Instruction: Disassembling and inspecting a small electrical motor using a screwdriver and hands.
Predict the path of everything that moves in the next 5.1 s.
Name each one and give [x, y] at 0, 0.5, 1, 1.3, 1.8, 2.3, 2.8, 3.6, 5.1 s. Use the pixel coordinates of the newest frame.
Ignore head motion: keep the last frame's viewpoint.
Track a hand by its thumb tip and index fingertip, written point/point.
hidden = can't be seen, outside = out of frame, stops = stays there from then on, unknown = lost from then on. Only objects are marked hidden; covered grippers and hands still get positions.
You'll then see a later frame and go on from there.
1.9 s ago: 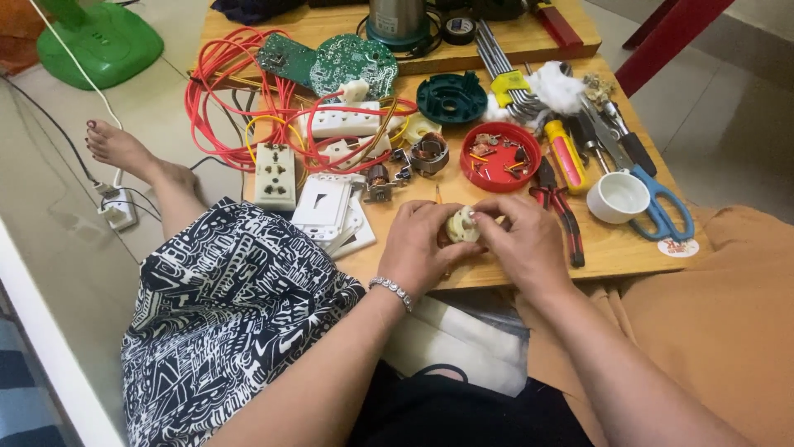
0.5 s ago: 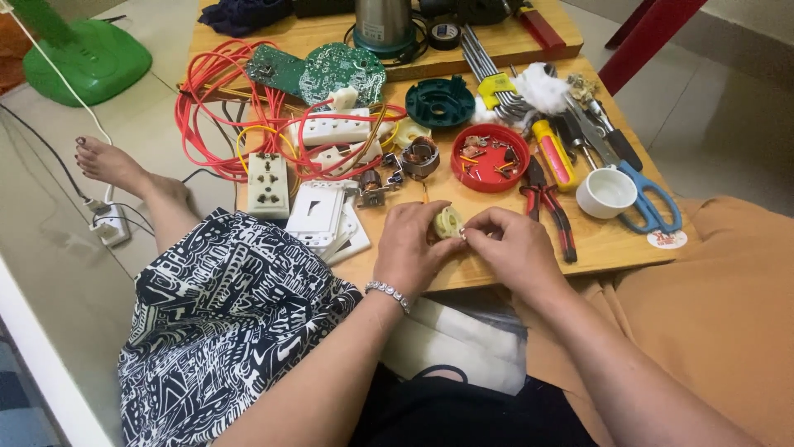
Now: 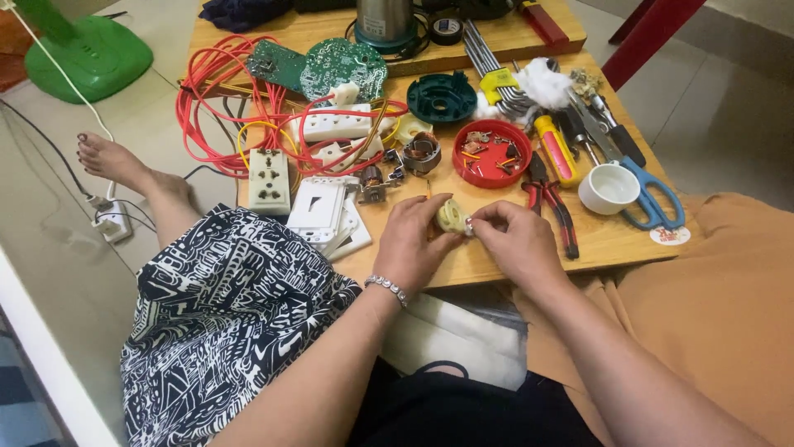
small white cotton wad: [468, 227] [461, 228] [462, 205] [467, 217] [461, 209] [462, 223] [464, 207] [466, 215] [471, 205]
left hand: [460, 240]/[448, 193] [458, 239]/[443, 196] [470, 246]/[453, 207] [467, 240]/[451, 196] [471, 249]/[458, 209] [463, 240]/[448, 199] [465, 238]/[452, 199] [462, 229]/[443, 189] [464, 234]/[450, 189]
right hand: [472, 228]/[475, 223] [466, 227]/[464, 222] [470, 208]/[470, 204] [473, 220]/[477, 218] [474, 213]/[473, 208] [469, 229]/[473, 224] [469, 224]/[470, 221] [474, 219]/[474, 215] [480, 214]/[481, 204]

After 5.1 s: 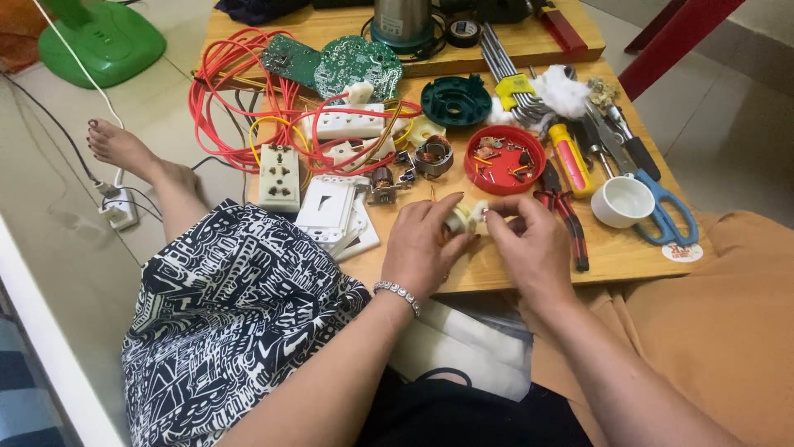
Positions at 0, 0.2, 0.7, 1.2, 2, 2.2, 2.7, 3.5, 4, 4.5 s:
cream plastic motor end cap: [460, 220] [459, 219] [458, 219] [459, 218] [477, 219] [476, 221] [470, 220] [465, 210] [469, 219] [465, 220]
small white cotton wad: [480, 211] [474, 217] [471, 227] [474, 224] [493, 207] [490, 209] [493, 206] [496, 201] [486, 211] [481, 208]
left hand: [471, 240]/[459, 193] [469, 241]/[456, 196] [466, 241]/[454, 195] [466, 241]/[454, 192] [473, 223]/[454, 182] [492, 243]/[464, 191] [484, 235]/[468, 194] [483, 236]/[462, 186] [480, 242]/[464, 198] [473, 246]/[462, 200]
right hand: [489, 220]/[490, 210] [482, 228]/[481, 215] [479, 231]/[476, 221] [479, 227]/[477, 216] [500, 217]/[501, 202] [499, 220]/[502, 207] [500, 214]/[503, 204] [501, 208]/[506, 200] [493, 215]/[492, 205] [488, 216]/[489, 205]

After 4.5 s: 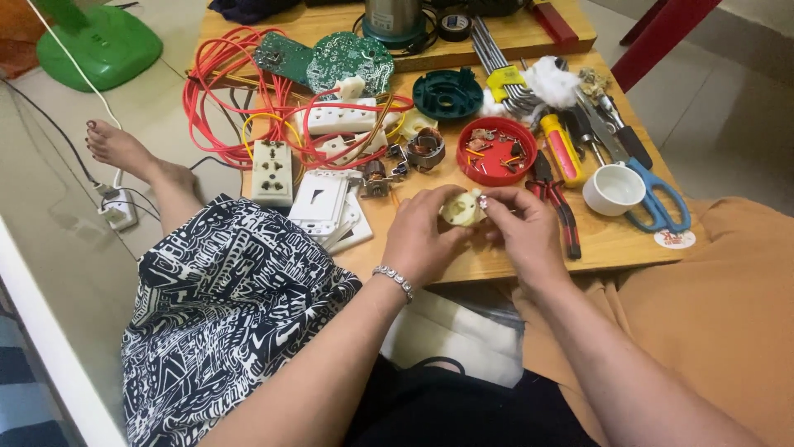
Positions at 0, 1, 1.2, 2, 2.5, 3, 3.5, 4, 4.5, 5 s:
small white cotton wad: [478, 197] [475, 202] [475, 202] [478, 199] [481, 198] [480, 202] [477, 210] [476, 219] [476, 215] [469, 205]
left hand: [470, 234]/[458, 190] [464, 218]/[459, 180] [475, 219]/[462, 178] [475, 232]/[475, 177] [466, 236]/[473, 169] [479, 244]/[469, 187] [477, 232]/[465, 178] [472, 233]/[462, 177] [474, 235]/[457, 194] [475, 240]/[462, 200]
right hand: [484, 205]/[485, 194] [479, 205]/[480, 198] [478, 207]/[479, 199] [482, 203]/[483, 198] [483, 201]/[485, 195] [483, 202]/[485, 197] [477, 213]/[481, 202] [479, 225]/[477, 214] [482, 222]/[481, 214] [478, 210]/[479, 205]

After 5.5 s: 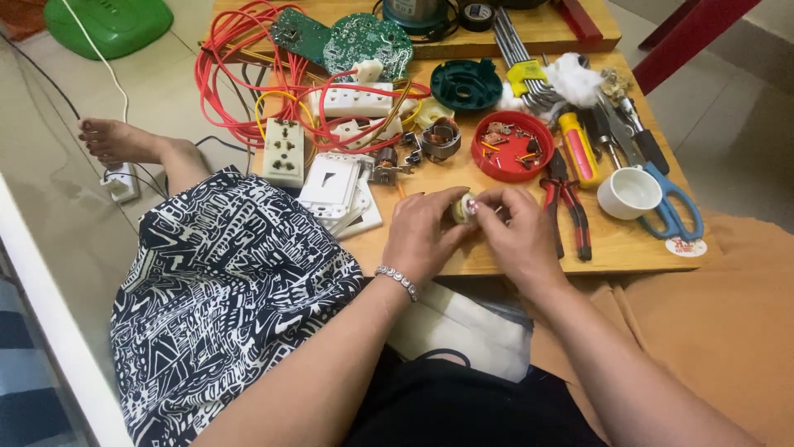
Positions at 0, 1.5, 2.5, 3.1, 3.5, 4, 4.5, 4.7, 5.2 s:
cream plastic motor end cap: [462, 209] [461, 204] [461, 208] [469, 203] [469, 203] [486, 192] [503, 185] [501, 183] [509, 173]
small white cotton wad: [470, 202] [487, 208] [470, 205] [474, 205] [497, 190] hidden hidden hidden hidden
left hand: [471, 231]/[463, 190] [467, 226]/[457, 179] [472, 229]/[459, 186] [475, 225]/[464, 177] [483, 223]/[456, 187] [481, 227]/[461, 180] [452, 213]/[466, 195] [436, 205]/[446, 197] [445, 191]/[449, 144]
right hand: [477, 210]/[478, 206] [503, 211]/[497, 197] [478, 212]/[479, 194] [477, 209]/[479, 191] [493, 187]/[478, 189] [492, 201]/[499, 188] [499, 197]/[517, 173] [493, 198]/[519, 164] [496, 204]/[490, 194]

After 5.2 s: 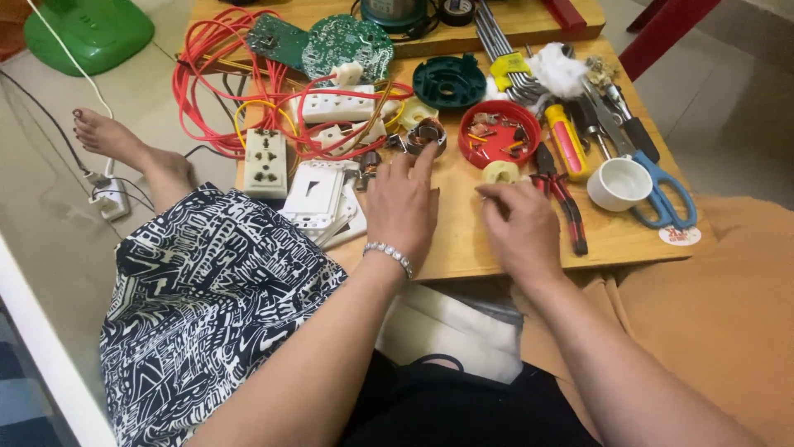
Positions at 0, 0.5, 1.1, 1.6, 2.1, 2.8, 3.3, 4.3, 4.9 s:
motor stator ring with copper coils: [426, 137] [436, 143] [451, 146] [453, 201] [454, 214] stops
metal motor bearing bracket: [397, 143] [397, 143] [397, 143] [397, 143] [397, 143] [397, 143] [423, 169] [452, 193] [454, 194]
left hand: [432, 194]/[432, 146] [438, 182]/[428, 151] [462, 176]/[429, 131] [458, 229]/[450, 177] [411, 191]/[390, 158] [424, 195]/[416, 172] [421, 178]/[422, 172] [444, 210]/[439, 183] [443, 212]/[441, 180]

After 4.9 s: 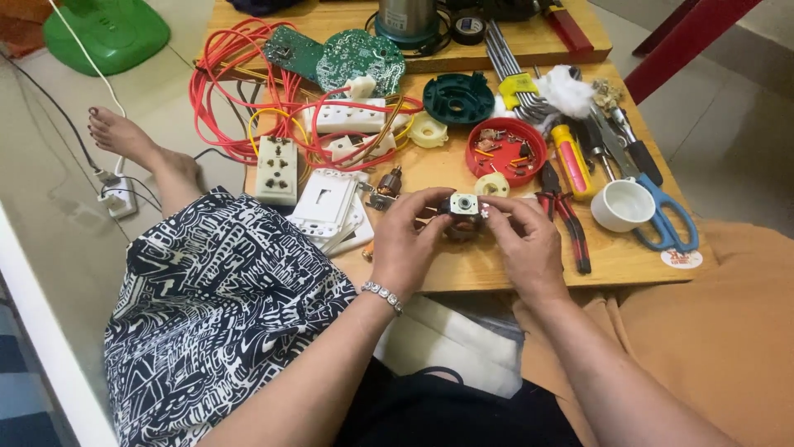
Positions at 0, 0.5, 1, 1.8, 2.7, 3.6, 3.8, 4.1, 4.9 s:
left hand: [450, 222]/[449, 190] [452, 228]/[444, 191] [449, 225]/[446, 197] [440, 223]/[446, 201] [442, 221]/[447, 205] [440, 222]/[446, 206] [443, 222]/[447, 204] [444, 222]/[445, 206] [448, 228]/[446, 197]
right hand: [485, 215]/[480, 199] [495, 204]/[488, 198] [502, 202]/[493, 198] [486, 199]/[485, 197] [478, 211]/[484, 194] [486, 218]/[487, 194] [486, 224]/[490, 196] [489, 225]/[493, 189] [493, 209]/[488, 196]

